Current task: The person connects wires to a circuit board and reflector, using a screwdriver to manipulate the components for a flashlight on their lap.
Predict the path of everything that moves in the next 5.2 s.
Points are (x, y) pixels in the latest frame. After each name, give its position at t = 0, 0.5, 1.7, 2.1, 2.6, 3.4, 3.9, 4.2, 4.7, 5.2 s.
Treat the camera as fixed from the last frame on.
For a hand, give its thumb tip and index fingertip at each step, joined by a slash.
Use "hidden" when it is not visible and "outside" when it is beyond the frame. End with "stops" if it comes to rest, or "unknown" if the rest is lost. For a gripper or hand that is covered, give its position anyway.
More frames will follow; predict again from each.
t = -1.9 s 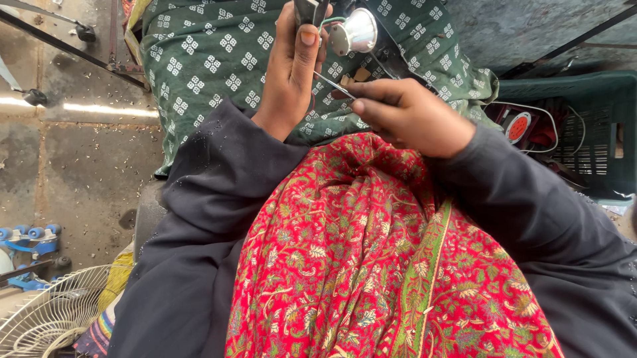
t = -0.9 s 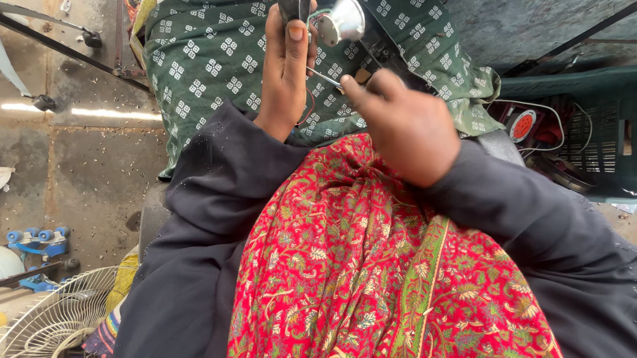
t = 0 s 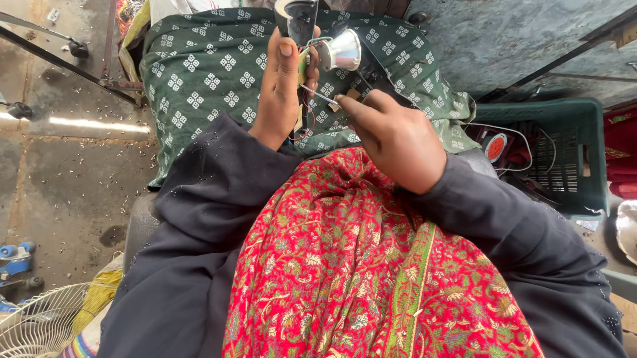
open black flashlight body with circuit board and wired reflector: (302, 66) (309, 68) (303, 65) (303, 66) (303, 65) (305, 64) (314, 72) (308, 70) (296, 63) (301, 64)
green-handled screwdriver: (344, 108) (358, 119) (349, 100) (361, 108) (338, 110) (361, 114) (361, 119) (362, 114) stops
left hand: (283, 47)/(311, 31) (296, 50)/(318, 30) (289, 44)/(308, 28) (287, 44)/(309, 27) (292, 42)/(310, 30) (282, 38)/(320, 27) (299, 52)/(322, 30) (295, 46)/(328, 35) (257, 22)/(319, 26) (271, 31)/(322, 27)
right hand: (354, 127)/(340, 100) (360, 128)/(345, 101) (356, 117)/(346, 84) (360, 120)/(368, 101) (349, 133)/(334, 101) (361, 124)/(351, 109) (365, 116)/(350, 121) (358, 123)/(349, 113) (360, 119)/(345, 107) (367, 114)/(352, 114)

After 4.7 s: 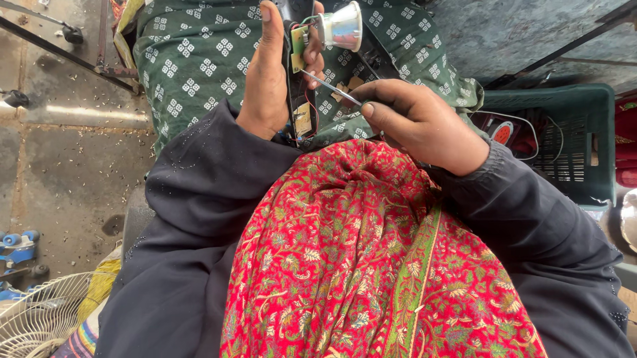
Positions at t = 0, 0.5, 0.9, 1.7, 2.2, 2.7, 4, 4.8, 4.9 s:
open black flashlight body with circuit board and wired reflector: (299, 52) (303, 53) (305, 54) (308, 52) (312, 51) (302, 50) (295, 68) stops
green-handled screwdriver: (361, 104) (363, 104) (368, 104) (349, 99) (359, 102) (356, 96) (352, 108) stops
left hand: (258, 8)/(322, 13) (273, 17)/(325, 14) (276, 19)/(326, 14) (294, 29)/(316, 17) (302, 33)/(319, 21) (293, 30)/(305, 12) (285, 45)/(302, 36) (288, 45)/(297, 34) (290, 43)/(301, 35)
right hand: (364, 110)/(349, 98) (371, 106)/(355, 105) (374, 105)/(357, 107) (364, 121)/(349, 90) (356, 112)/(354, 99) (355, 105)/(349, 77) (355, 114)/(355, 114) (353, 113)/(362, 108) (354, 113)/(359, 104)

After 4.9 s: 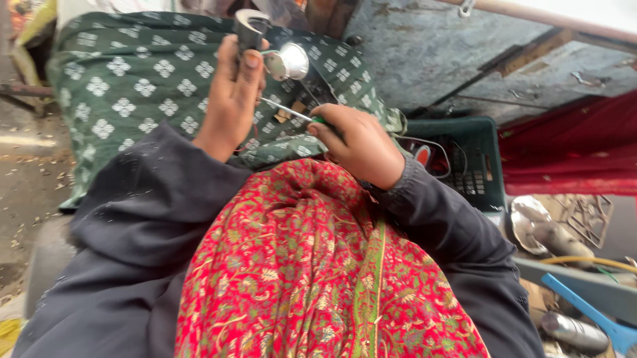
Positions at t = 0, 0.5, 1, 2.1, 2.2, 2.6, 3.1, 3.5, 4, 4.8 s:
open black flashlight body with circuit board and wired reflector: (258, 78) (260, 63) (271, 36) (269, 51) (268, 54) (270, 63) (270, 65) (275, 78) (279, 80) (283, 80)
green-handled screwdriver: (313, 120) (318, 105) (322, 95) (333, 109) (333, 111) (337, 104) (337, 103) (342, 110) (334, 101) (347, 106)
left hand: (252, 55)/(262, 48) (253, 41)/(264, 35) (269, 11)/outside (233, 4)/(293, 15) (233, 6)/(294, 17) (234, 10)/(302, 26) (238, 14)/(305, 30) (264, 37)/(308, 25) (273, 41)/(309, 39) (275, 40)/(305, 43)
right hand: (312, 129)/(316, 121) (318, 118)/(321, 91) (322, 109)/(322, 86) (338, 119)/(325, 113) (335, 121)/(325, 108) (343, 109)/(329, 111) (350, 104)/(329, 112) (354, 110)/(332, 119) (333, 116)/(333, 88) (345, 112)/(347, 98)

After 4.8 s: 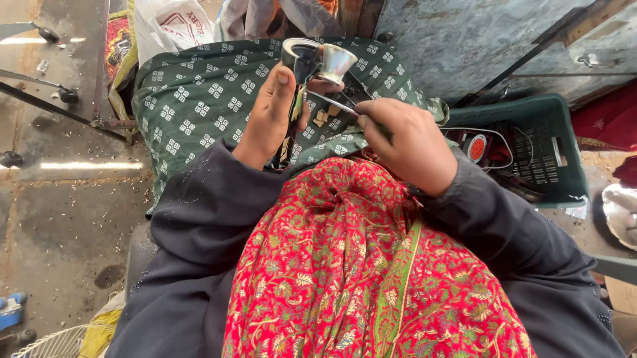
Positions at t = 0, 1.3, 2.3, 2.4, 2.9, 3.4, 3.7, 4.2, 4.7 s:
open black flashlight body with circuit board and wired reflector: (297, 102) (292, 103) (307, 119) (314, 123) (318, 130) stops
green-handled screwdriver: (359, 114) (355, 113) (354, 127) (342, 135) (332, 141) (336, 135) (343, 141) (345, 140) (339, 146)
left hand: (280, 70)/(312, 65) (272, 65)/(310, 59) (287, 77)/(333, 94) (294, 81)/(335, 102) (315, 93)/(341, 102) (315, 95)/(337, 109) (318, 99)/(341, 114) (316, 103)/(336, 118) (317, 99)/(336, 113)
right hand: (359, 121)/(358, 106) (352, 123)/(358, 112) (341, 120)/(346, 111) (335, 127)/(338, 114) (337, 134)/(328, 117) (332, 138)/(330, 116) (336, 131)/(331, 117) (329, 134)/(330, 121) (336, 138)/(326, 121)

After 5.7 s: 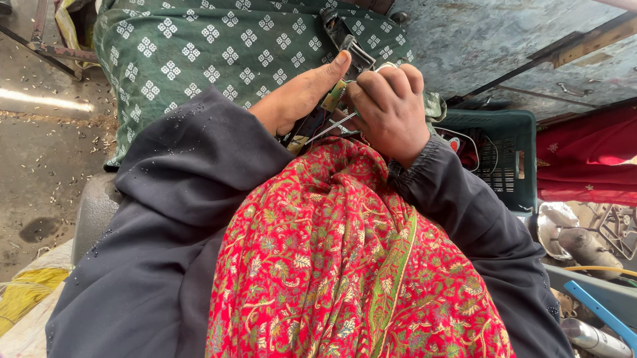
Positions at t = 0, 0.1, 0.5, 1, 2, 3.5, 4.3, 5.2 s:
open black flashlight body with circuit board and wired reflector: (333, 95) (333, 95) (334, 100) (332, 101) (332, 98) (310, 81) (311, 83) (305, 72)
green-handled screwdriver: (353, 114) (356, 112) (356, 116) (354, 119) (356, 115) (339, 96) stops
left hand: (339, 56)/(357, 84) (339, 55)/(357, 84) (343, 62)/(359, 90) (341, 66)/(357, 90) (338, 60)/(356, 84) (314, 42)/(333, 63) (315, 42)/(332, 66) (306, 29)/(325, 58)
right hand: (345, 110)/(348, 88) (349, 105)/(350, 87) (351, 111)/(349, 92) (345, 122)/(346, 92) (347, 106)/(348, 90) (330, 84)/(332, 75) (332, 100)/(331, 79) (336, 89)/(331, 73)

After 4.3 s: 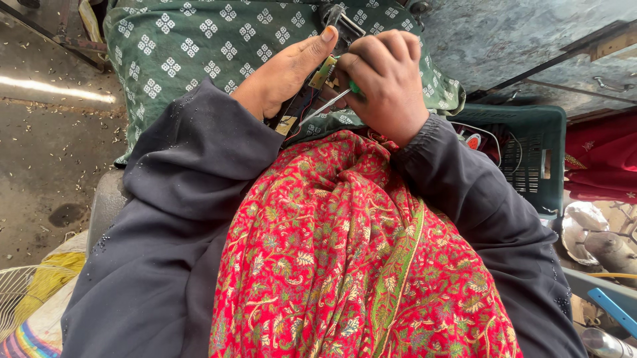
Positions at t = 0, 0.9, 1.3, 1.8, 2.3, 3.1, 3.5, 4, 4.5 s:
open black flashlight body with circuit board and wired reflector: (321, 74) (316, 62) (300, 39) (288, 25) (280, 15) (287, 13) (295, 14) outside outside
green-handled screwdriver: (348, 91) (351, 89) (362, 79) (370, 73) (362, 68) (345, 82) (353, 81) (347, 52) (361, 67)
left hand: (327, 30)/(344, 56) (318, 16)/(337, 47) outside/(327, 15) outside outside outside outside outside outside
right hand: (343, 92)/(342, 70) (348, 80)/(343, 63) (347, 72)/(352, 64) (351, 69)/(358, 62) (363, 86)/(362, 54) (363, 89)/(335, 70) (375, 85)/(345, 69) (371, 80)/(347, 50) (364, 89)/(355, 61)

